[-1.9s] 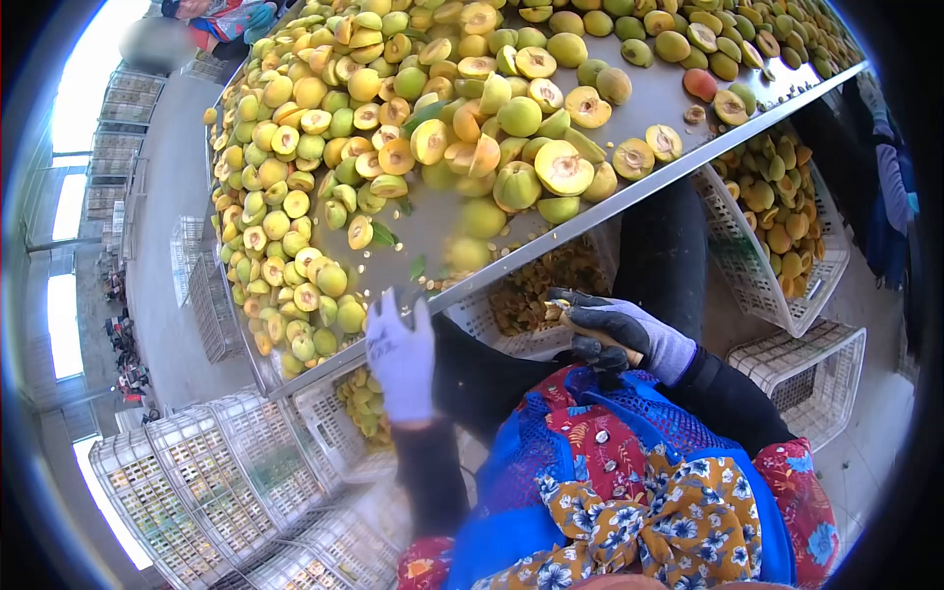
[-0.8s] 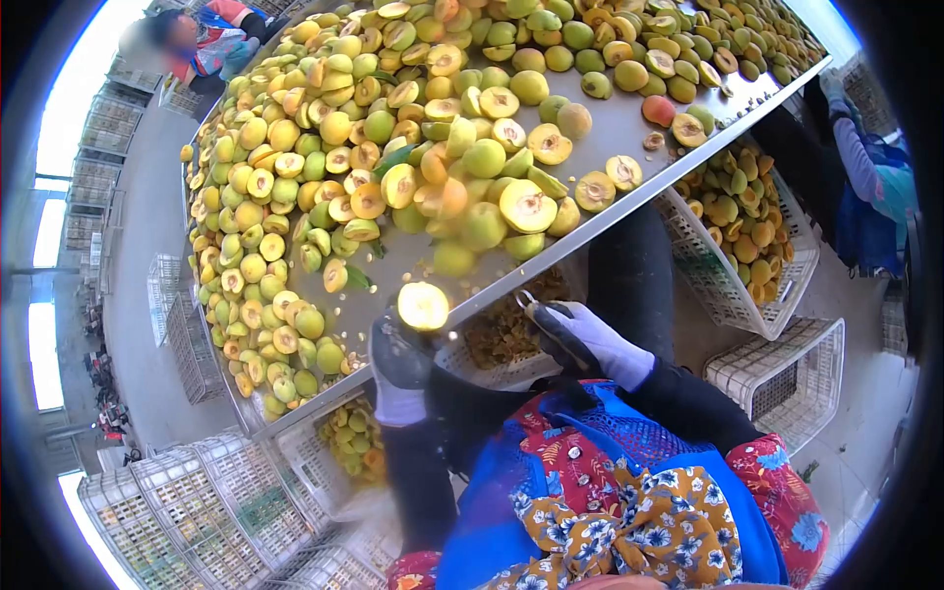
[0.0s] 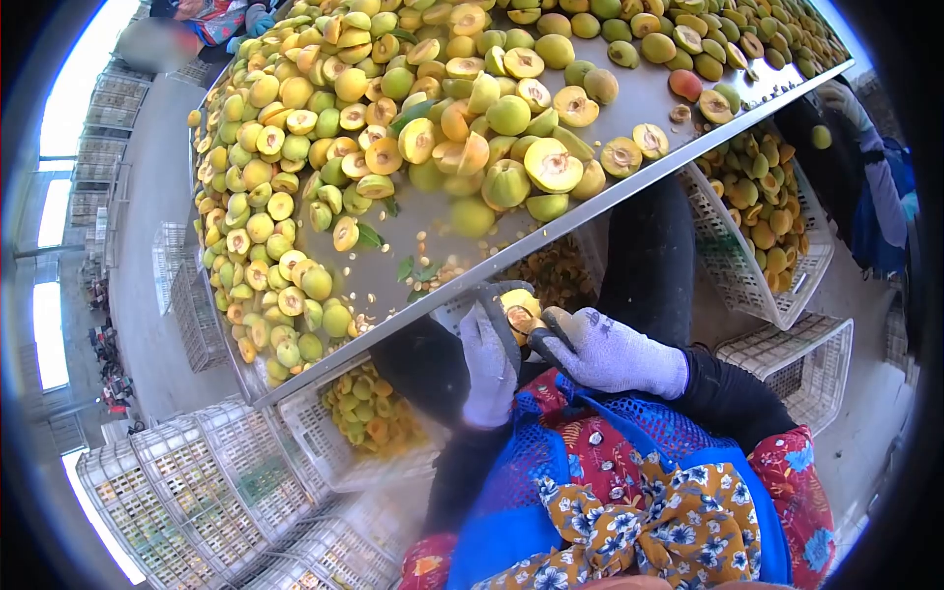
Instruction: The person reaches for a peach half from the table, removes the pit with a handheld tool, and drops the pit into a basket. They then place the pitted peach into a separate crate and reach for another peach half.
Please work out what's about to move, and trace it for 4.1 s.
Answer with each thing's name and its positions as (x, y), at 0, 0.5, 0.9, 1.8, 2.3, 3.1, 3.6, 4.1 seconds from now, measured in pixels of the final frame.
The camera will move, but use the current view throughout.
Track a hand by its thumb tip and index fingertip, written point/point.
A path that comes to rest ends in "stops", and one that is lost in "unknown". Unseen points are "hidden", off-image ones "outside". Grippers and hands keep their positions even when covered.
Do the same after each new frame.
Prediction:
wooden-handled pitting tool: (543, 323) (567, 339) (555, 315) (588, 292) (553, 297) (530, 316) (532, 326) (541, 335)
yellow-green peach half: (519, 313) (542, 309) hidden hidden hidden hidden hidden hidden
yellow-green peach half: (472, 217) (472, 217) (472, 217) (472, 215) (495, 274) (496, 298) (511, 320) (525, 324)
left hand: (479, 290)/(523, 290) (509, 289)/(545, 283) (354, 374)/(335, 371) (483, 232)/(465, 210) (444, 251)/(490, 243) (464, 303)/(491, 277) (476, 305)/(509, 292) (490, 307)/(512, 297)
right hand: (537, 351)/(548, 332) (562, 316)/(573, 352) (558, 323)/(568, 350) (590, 305)/(596, 321) (560, 323)/(569, 299) (540, 341)/(554, 319) (540, 352)/(558, 330) (548, 359)/(564, 339)

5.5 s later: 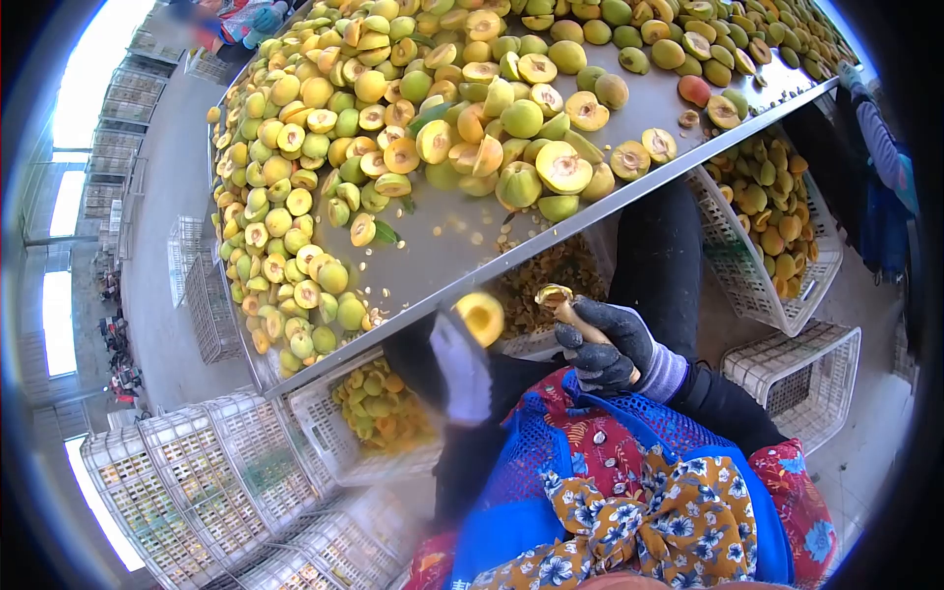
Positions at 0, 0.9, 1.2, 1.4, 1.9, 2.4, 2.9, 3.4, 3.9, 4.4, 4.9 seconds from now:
wooden-handled pitting tool: (578, 320) (553, 287) (565, 296) (565, 297) (524, 307) (500, 309) (512, 325) (534, 339) (549, 343) (540, 335) (564, 325)
large pale yellow peach half: (563, 167) (490, 258) hidden hidden hidden hidden hidden hidden hidden hidden hidden
small yellow peach half: hidden hidden hidden (290, 324) (408, 231) (475, 295) (493, 315) (508, 310) (520, 314) (518, 330) hidden
left hand: (442, 314)/(460, 305) (467, 263)/(492, 243) (322, 317)/(305, 308) (301, 323)/(273, 324) (411, 232)/(404, 222) (430, 282)/(472, 273) (469, 300)/(487, 295) (481, 297)/(508, 287) (497, 282)/(535, 293) (505, 294)/(526, 303) (482, 232)/(458, 225)
right hand: (579, 302)/(568, 337) (562, 306)/(566, 305) (571, 310)/(576, 310) (572, 310)/(576, 313) (535, 324)/(540, 315) (511, 336)/(525, 310) (522, 353)/(538, 333) (531, 312)/(530, 352) (542, 316)/(541, 357) (545, 356)/(562, 346) (552, 313)/(563, 345)

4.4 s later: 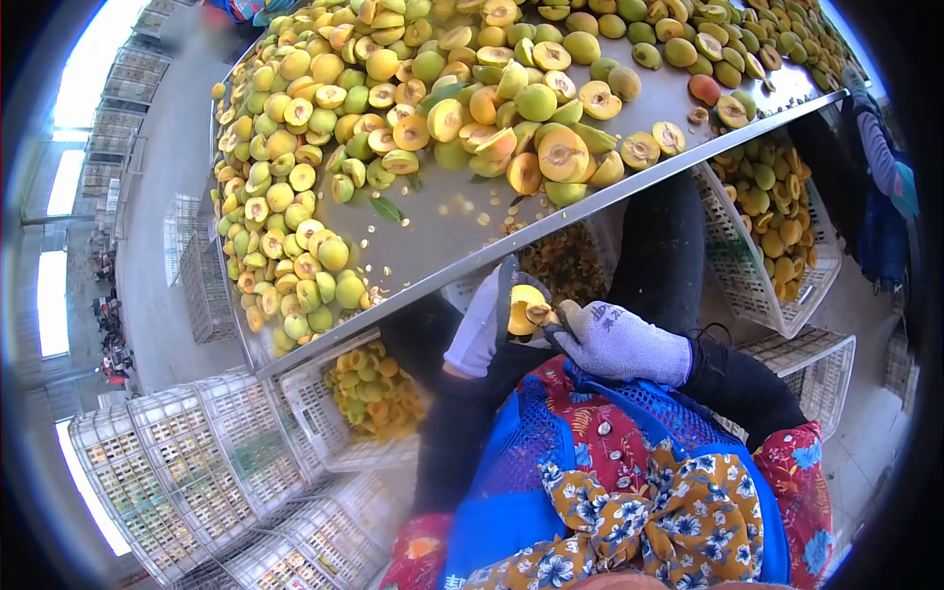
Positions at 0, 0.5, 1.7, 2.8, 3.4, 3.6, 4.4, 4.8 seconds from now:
wooden-handled pitting tool: (547, 316) (571, 307) (556, 312) (566, 292) (556, 269) (559, 283) (573, 297) (562, 297)
yellow-green peach half: (451, 153) (451, 153) (451, 153) (448, 157) (524, 254) (534, 271) (536, 275) (542, 285)
left hand: (514, 272)/(533, 284) (491, 211)/(467, 203) (510, 279)/(522, 264) (463, 155)/(434, 138) (497, 223)/(525, 224) (527, 275)/(514, 245) (533, 284)/(508, 250) (502, 265)/(527, 256)
right hand: (552, 337)/(569, 329) (560, 294)/(568, 328) (546, 325)/(553, 327) (556, 308)/(548, 286) (558, 295)/(576, 276) (556, 309)/(578, 293) (570, 322)/(592, 302) (563, 323)/(576, 302)

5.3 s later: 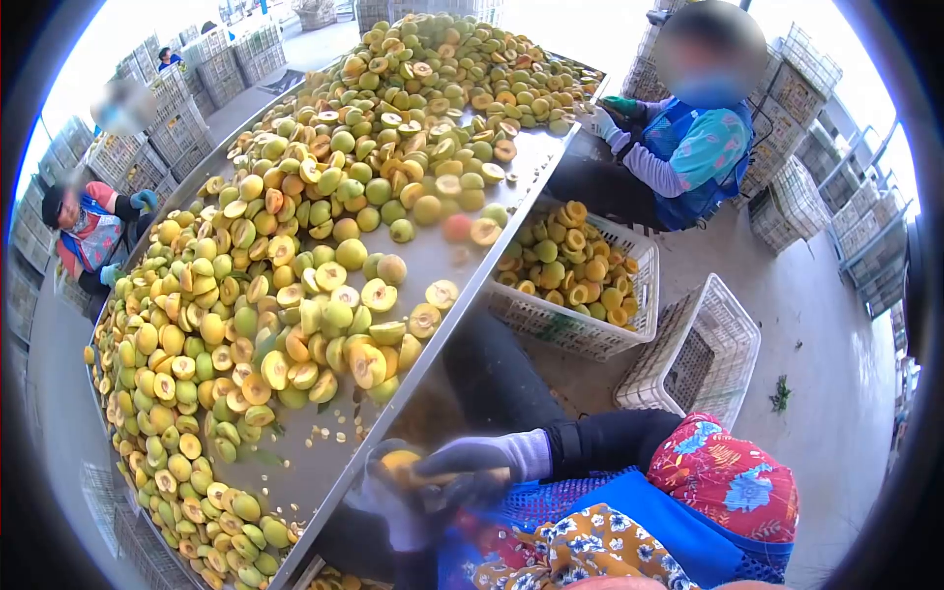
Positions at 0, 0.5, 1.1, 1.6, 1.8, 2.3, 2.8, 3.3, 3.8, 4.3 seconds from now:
wooden-handled pitting tool: (447, 476) (445, 475) (420, 457) (435, 460) (414, 436) (403, 451) (410, 447) (417, 444) (413, 464) (417, 465)
yellow-green peach half: (398, 466) (405, 465) (336, 530) hidden hidden hidden hidden hidden hidden hidden
yellow peach half: (323, 386) (323, 386) (323, 386) (333, 384) (347, 399) (388, 449) (396, 453) (370, 456) (387, 463) (390, 459)
left hand: (379, 464)/(393, 453) (376, 462)/(403, 451) (317, 532)/(312, 527) (332, 382)/(309, 385) (345, 399)/(324, 393) (382, 465)/(353, 443) (367, 450)/(367, 449) (372, 460)/(359, 444) (350, 460)/(374, 442) (386, 462)/(371, 444)
right hand: (416, 462)/(429, 487) (420, 463)/(432, 485) (412, 444)/(415, 472) (419, 454)/(434, 466) (415, 443)/(424, 452) (417, 471)/(411, 455) (433, 489)/(425, 480) (433, 468)/(420, 452) (422, 480)/(429, 464) (408, 465)/(427, 487)

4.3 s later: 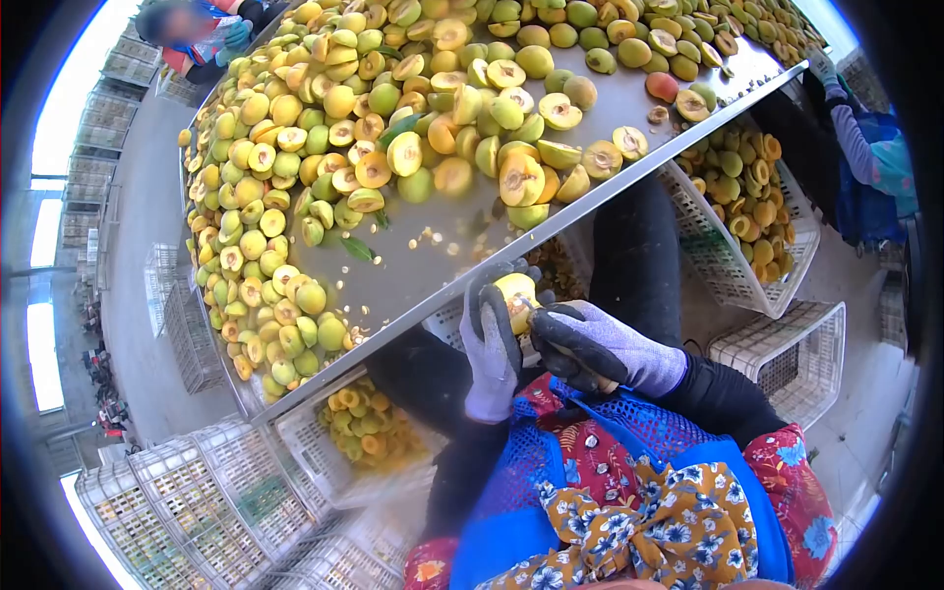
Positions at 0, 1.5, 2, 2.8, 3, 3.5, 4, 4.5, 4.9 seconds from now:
wooden-handled pitting tool: (546, 322) (538, 319) (529, 285) (516, 336) (534, 345) (543, 347) (538, 340) (546, 321) (522, 300)
yellow peach half: (404, 153) (404, 153) (436, 214) (479, 302) (498, 302) (512, 309) hidden hidden hidden
yellow-green peach half: hidden hidden hidden hidden hidden hidden (307, 230) (396, 239) (456, 262)
left hand: (512, 303)/(499, 273) (330, 334)/(298, 334) (435, 213)/(418, 186) (460, 310)/(463, 281) (476, 298)/(485, 277) (463, 305)/(503, 286) (346, 246)/(316, 230) (397, 236)/(385, 223) (409, 253)/(448, 241)
right hand: (537, 318)/(542, 353) (534, 301)/(521, 321) (534, 320)/(533, 305) (504, 316)/(509, 356) (517, 314)/(520, 352) (539, 320)/(540, 362) (527, 329)/(520, 340) (538, 331)/(531, 330) (532, 323)/(523, 283)

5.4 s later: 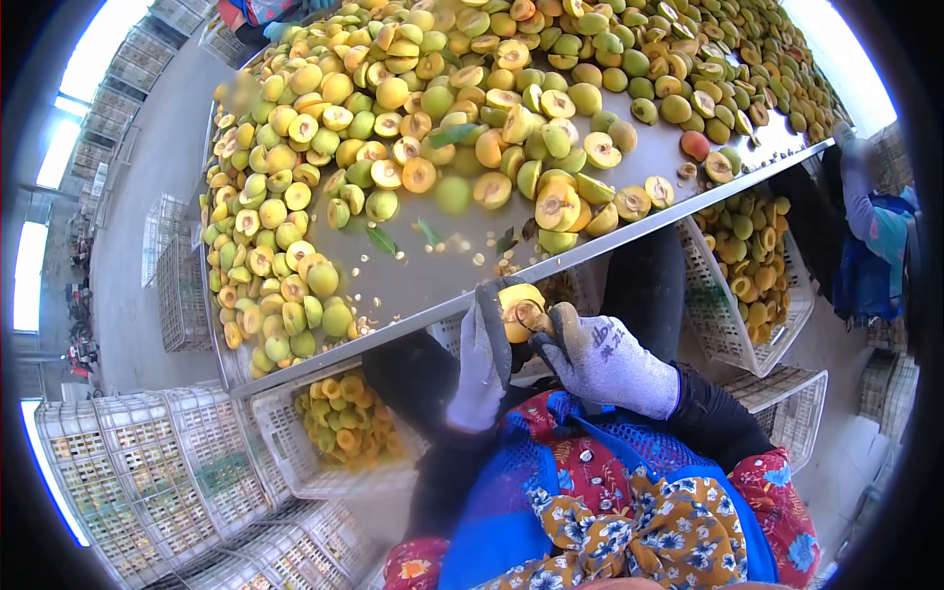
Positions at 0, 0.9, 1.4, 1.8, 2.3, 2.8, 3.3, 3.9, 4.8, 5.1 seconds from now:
wooden-handled pitting tool: (540, 322) (549, 327) (559, 325) (550, 333) (564, 319) (576, 350) (586, 348) (572, 352) (575, 290) (574, 295)
yellow-green peach half: (521, 311) (530, 313) (528, 308) (531, 311) (543, 304) (542, 309) (561, 313) hidden hidden hidden
orange-yellow peach half: (491, 190) (491, 190) (491, 190) (491, 190) (491, 190) (491, 190) (491, 190) (491, 190) (525, 305) (530, 305)
left hand: (484, 293)/(517, 290) (502, 306)/(511, 289) (515, 300)/(524, 286) (503, 293)/(523, 277) (509, 300)/(527, 280) (519, 293)/(538, 287) (537, 297)/(566, 292) (419, 246)/(396, 242) (516, 290)/(519, 278) (535, 302)/(530, 287)
right hand: (544, 349)/(558, 327) (547, 341)/(552, 348) (558, 345)/(565, 332) (550, 353)/(555, 345) (564, 352)/(554, 352) (568, 324)/(560, 357) (577, 323)/(581, 356) (565, 332)/(544, 345) (559, 312)/(573, 298) (555, 318)/(554, 306)

